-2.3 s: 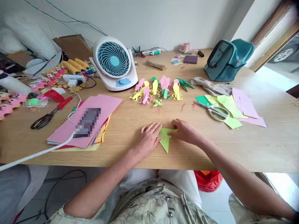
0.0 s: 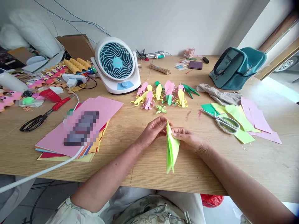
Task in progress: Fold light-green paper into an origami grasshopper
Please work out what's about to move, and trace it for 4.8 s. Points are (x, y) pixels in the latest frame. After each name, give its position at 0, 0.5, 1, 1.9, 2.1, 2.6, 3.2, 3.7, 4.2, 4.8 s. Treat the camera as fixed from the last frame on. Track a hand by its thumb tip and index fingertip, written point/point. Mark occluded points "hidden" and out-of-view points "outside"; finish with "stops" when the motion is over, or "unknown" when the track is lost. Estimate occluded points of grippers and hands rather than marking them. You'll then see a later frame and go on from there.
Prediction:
folded light-green paper: (171, 147) (175, 121) (173, 125) (162, 135) (162, 138) (162, 138) (163, 139) (165, 139) stops
left hand: (169, 123)/(170, 125) (160, 117)/(166, 117) (165, 128)/(166, 121) (164, 130)/(161, 122) (163, 135)/(159, 133) (157, 134)/(159, 136) (158, 140)/(164, 139) (162, 139)/(166, 139) (164, 138)/(167, 140) (164, 139)/(167, 140)
right hand: (171, 135)/(171, 140) (182, 117)/(183, 123) (180, 120)/(180, 127) (170, 135)/(171, 128) (172, 136)/(170, 138) (171, 152)/(166, 155) (176, 139)/(171, 142) (178, 143)/(171, 145) (177, 141)/(173, 142) (178, 141)/(174, 141)

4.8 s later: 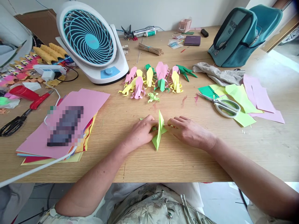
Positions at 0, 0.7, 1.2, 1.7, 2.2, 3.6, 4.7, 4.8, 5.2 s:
folded light-green paper: (159, 131) (167, 132) (164, 135) (166, 134) (168, 135) (175, 134) (178, 119) (174, 132) (167, 144)
left hand: (157, 130)/(160, 131) (163, 130)/(158, 130) (164, 136)/(169, 130) (172, 157)/(172, 132) (172, 159)/(173, 134) (172, 136)/(169, 137) (137, 97)/(159, 112) (145, 104)/(168, 123) (168, 143)/(172, 134)
right hand: (172, 130)/(168, 131) (191, 109)/(183, 109) (175, 141)/(169, 136) (170, 150)/(168, 132) (178, 141)/(181, 125) (182, 130)/(180, 119) (182, 119)/(179, 115) (183, 125)/(179, 123) (173, 127)/(164, 118)

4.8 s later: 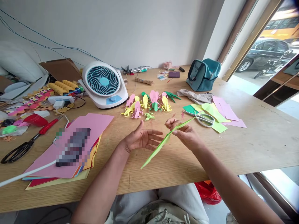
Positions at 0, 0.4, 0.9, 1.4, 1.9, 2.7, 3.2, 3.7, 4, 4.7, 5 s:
folded light-green paper: (167, 138) (164, 148) (160, 131) (159, 138) (157, 136) (158, 139) (164, 147) stops
silver scissors with white handles: (201, 118) (201, 118) (201, 118) (201, 118) (201, 118) (196, 118) (173, 145) (172, 143) (172, 143) (173, 144) (175, 143)
left hand: (145, 121)/(163, 134) (164, 146)/(166, 141) (162, 134)/(160, 129) (163, 136)/(160, 134) (158, 131)/(155, 131) (158, 131)/(155, 131) (160, 133)/(158, 135) (161, 135)/(160, 135) stops
right hand: (172, 131)/(170, 131) (166, 134)/(159, 129) (162, 133)/(167, 136) (161, 136)/(167, 140) (194, 119)/(191, 119) (199, 123)/(200, 120) (175, 156)/(174, 156) (176, 155)/(178, 152) (175, 155)/(177, 150) (176, 153)/(182, 153) (178, 151)/(185, 154)

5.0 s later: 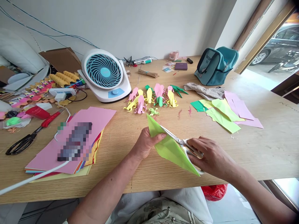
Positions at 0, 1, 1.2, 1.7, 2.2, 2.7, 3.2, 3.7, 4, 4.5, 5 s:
folded light-green paper: (169, 146) (165, 133) (165, 136) (165, 131) (168, 126) (167, 131) (166, 132) (168, 130) (166, 132) (168, 127) (167, 124)
silver scissors with white handles: (184, 144) (207, 115) (210, 116) stops
left hand: (168, 135)/(166, 135) (165, 132)/(163, 134) (167, 133)/(161, 135) (167, 133)/(164, 128) (157, 122)/(154, 128) (159, 126)/(148, 133) (158, 126)/(146, 132) (152, 120)/(152, 129) (159, 126)/(147, 133) (160, 126)/(154, 131) (162, 126)/(161, 126)
right hand: (186, 153)/(194, 155) (205, 117)/(206, 118) (177, 134)/(175, 130) (170, 129)/(173, 133) (173, 125)/(177, 129) (171, 128)/(175, 132) (171, 130)/(176, 133) (173, 128)/(178, 132) (171, 129)/(176, 134) (173, 126)/(177, 130) (174, 124)/(177, 127)

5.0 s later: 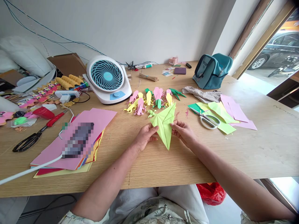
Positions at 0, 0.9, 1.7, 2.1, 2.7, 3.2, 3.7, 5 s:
folded light-green paper: (164, 124) (164, 124) (170, 134) (170, 134) (170, 140) (169, 149) (162, 149) (161, 148)
left hand: (159, 126)/(158, 126) (161, 130)/(159, 131) (163, 142)/(166, 134) (167, 144)/(167, 135) (165, 144)/(166, 141) (162, 159)/(166, 152) (161, 160)/(164, 156) (162, 163)/(164, 149)
right hand: (170, 124)/(173, 128) (169, 127)/(169, 128) (176, 117)/(169, 121) (172, 127)/(173, 119) (175, 133)/(175, 132) (178, 144)/(176, 136) (167, 160)/(160, 147) (165, 164)/(159, 156)

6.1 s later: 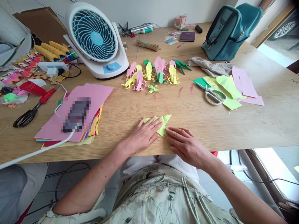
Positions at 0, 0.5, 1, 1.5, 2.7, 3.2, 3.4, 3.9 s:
folded light-green paper: (162, 124) (161, 123) (159, 123) (157, 126) (164, 126) (165, 129) (165, 128) (165, 123)
left hand: (160, 135)/(164, 123) (159, 137)/(165, 123) (154, 133)/(151, 116) (152, 132)/(150, 116) (159, 128)/(166, 121) (172, 145)/(169, 123) (173, 145)/(168, 123) (166, 133)/(163, 120)
right hand: (172, 147)/(163, 137) (166, 150)/(160, 133) (166, 152)/(161, 135) (158, 139)/(159, 121) (176, 129)/(175, 112) (169, 135)/(166, 120) (167, 136)/(167, 120) (172, 121)/(173, 107)

